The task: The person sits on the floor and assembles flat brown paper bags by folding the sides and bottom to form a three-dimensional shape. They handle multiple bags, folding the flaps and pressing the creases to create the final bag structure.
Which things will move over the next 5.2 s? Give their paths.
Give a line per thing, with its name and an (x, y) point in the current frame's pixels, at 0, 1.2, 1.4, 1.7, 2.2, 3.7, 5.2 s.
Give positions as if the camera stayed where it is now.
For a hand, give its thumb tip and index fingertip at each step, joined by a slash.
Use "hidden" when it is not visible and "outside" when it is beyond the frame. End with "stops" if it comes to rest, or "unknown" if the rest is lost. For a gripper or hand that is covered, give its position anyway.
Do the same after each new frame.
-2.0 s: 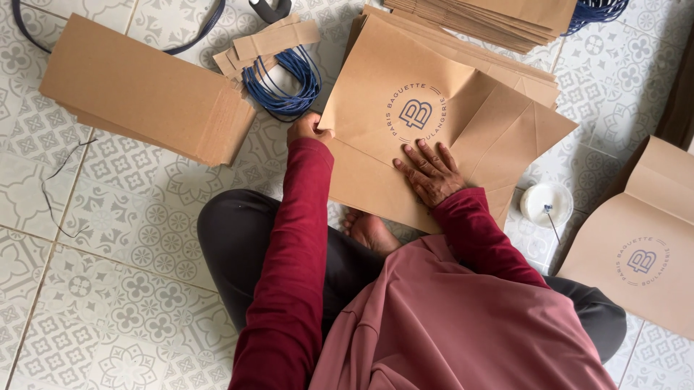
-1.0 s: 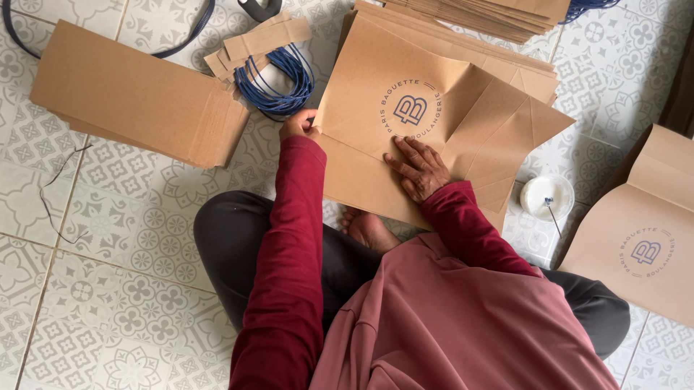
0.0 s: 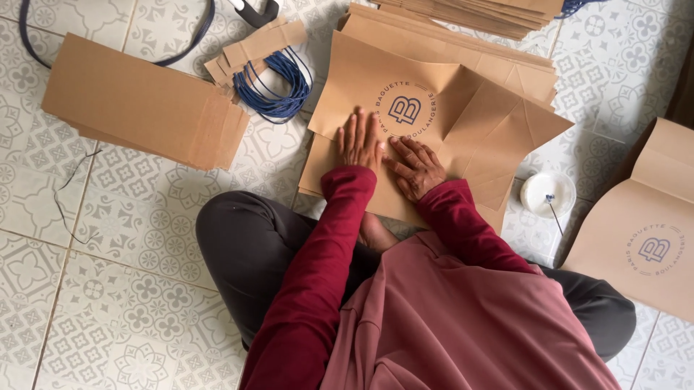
brown paper bag with blue logo: (425, 126) (418, 136) (420, 133) (420, 135) (418, 133) stops
left hand: (381, 141)/(374, 115) (406, 161)/(378, 116) (405, 164)/(377, 115) (409, 173)/(376, 115) (405, 170)/(377, 114) (399, 183)/(371, 141) (389, 98)/(361, 65)
right hand: (399, 174)/(382, 158) (440, 193)/(435, 178) (440, 200)/(433, 184) (434, 189)/(429, 176) (436, 185)/(451, 162) (396, 82)/(407, 75) (451, 124)/(471, 97)

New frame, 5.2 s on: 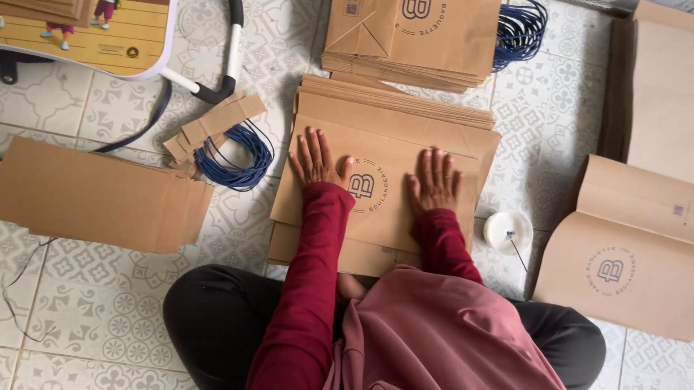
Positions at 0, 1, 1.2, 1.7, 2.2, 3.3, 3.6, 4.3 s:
brown paper bag with blue logo: (380, 186) (382, 196) (380, 196) (387, 201) (377, 194) (521, 315) (559, 381) (518, 309)
left hand: (350, 159)/(320, 133) (344, 162)/(334, 135) (382, 190)/(374, 165) (321, 216)/(303, 191) (394, 250)/(395, 224) outside outside/(548, 369) (427, 384)/(433, 373)
right hand: (411, 177)/(426, 151) (423, 216)/(451, 193) (421, 220)/(451, 197) (421, 230)/(448, 204) (435, 261)/(459, 236) outside/(574, 306) outside (564, 378)/(531, 331)

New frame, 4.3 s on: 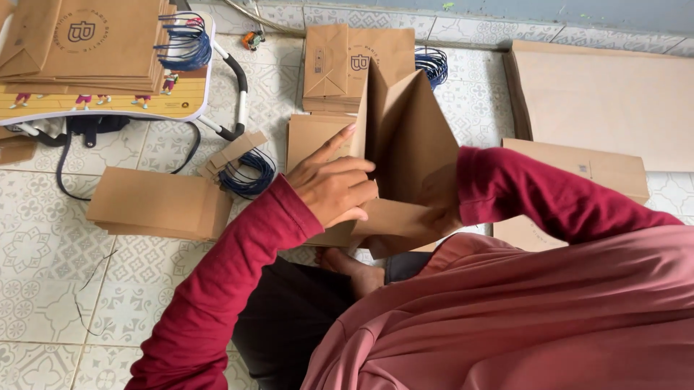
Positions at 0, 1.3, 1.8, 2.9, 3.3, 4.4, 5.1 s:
brown paper bag with blue logo: (403, 163) (406, 149) (414, 146) (404, 146) (399, 150) (414, 198) (432, 197)
left hand: (365, 214)/(361, 194) (375, 218)/(383, 200) (377, 217)/(385, 207) (389, 209)/(378, 220) (417, 221)/(397, 227) (370, 173)/(379, 175) (378, 170)/(383, 172)
right hand: (445, 207)/(427, 191) (420, 229)/(412, 209) (410, 227)/(404, 215) (417, 212)/(411, 196) (407, 214)/(417, 209) (427, 164)/(416, 130) (434, 139)/(434, 143)

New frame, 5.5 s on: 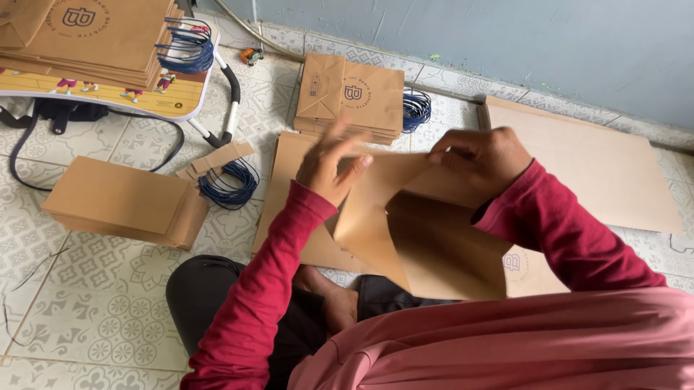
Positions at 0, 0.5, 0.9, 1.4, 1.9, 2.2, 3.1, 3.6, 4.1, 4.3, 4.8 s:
brown paper bag with blue logo: (423, 222) (393, 181) (408, 185) (390, 178) (371, 173) (366, 165) (390, 172) stops
left hand: (367, 158)/(366, 145) (393, 250)/(374, 216) (367, 233)/(365, 227) (356, 195)/(378, 169) (360, 220)/(373, 186) (360, 212)/(364, 187) (364, 211)/(363, 211) (369, 209)/(362, 211) (371, 211)/(369, 220) (380, 227)/(384, 223) (397, 237)/(394, 231)
right hand: (438, 153)/(435, 153) (433, 136)/(435, 113) (428, 242)/(376, 218) (422, 203)/(412, 173) (392, 234)/(390, 189) (382, 222)/(381, 180) (392, 225)/(391, 212) (388, 217)/(392, 211) (406, 234)/(406, 214) (417, 218)/(411, 208) (409, 225)/(411, 216)

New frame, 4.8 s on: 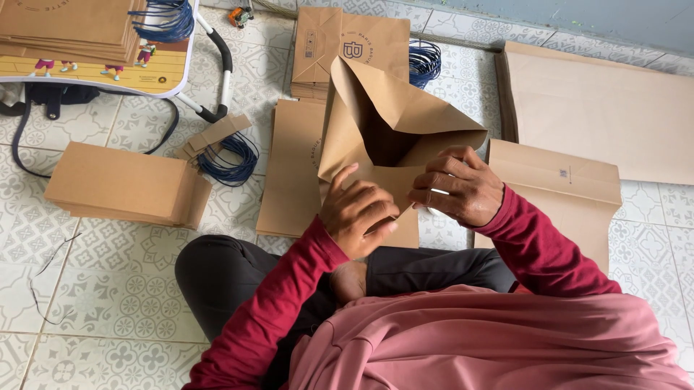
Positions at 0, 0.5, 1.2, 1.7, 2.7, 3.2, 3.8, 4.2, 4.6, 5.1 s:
brown paper bag with blue logo: (390, 146) (382, 144) (420, 211) (422, 235) (360, 171) (359, 165) (370, 148) (368, 165) (360, 171) (350, 164)
left hand: (398, 217)/(394, 212) (394, 210)/(398, 199) (365, 176)/(375, 164) (377, 187)/(395, 179) (312, 215)/(325, 208) (306, 215)/(318, 203) (373, 245)/(376, 240) (327, 231)/(305, 189) (319, 217)/(325, 181) (308, 201)/(317, 175)
right hand: (409, 206)/(411, 196) (432, 190)/(434, 182) (434, 170)/(433, 126) (425, 163)/(427, 163) (407, 234)/(408, 219) (397, 229)/(406, 223) (336, 210)/(325, 197) (419, 208)/(421, 181) (396, 214)/(398, 178) (383, 208)/(382, 181)

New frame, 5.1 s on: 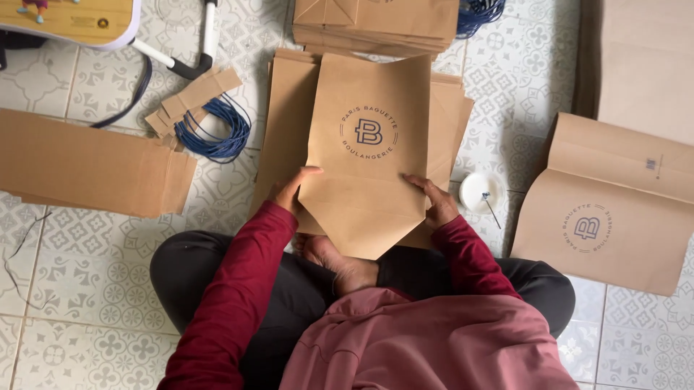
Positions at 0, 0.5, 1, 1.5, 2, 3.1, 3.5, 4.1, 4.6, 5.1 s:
left hand: (312, 197)/(324, 166) (329, 192)/(339, 172) (331, 197)/(339, 179) (326, 194)/(330, 183) (321, 171)/(316, 166) (350, 176)/(335, 148) (357, 172)/(348, 145) (351, 211)/(335, 183) (353, 227)/(332, 201) (360, 232)/(336, 206)
right hand: (406, 209)/(406, 177) (405, 199)/(407, 178) (404, 191)/(400, 182) (410, 189)/(409, 185) (410, 185)/(428, 179) (369, 177)/(379, 150) (361, 178)/(362, 151) (355, 185)/(363, 156) (366, 189)/(370, 163) (375, 180)/(381, 159)

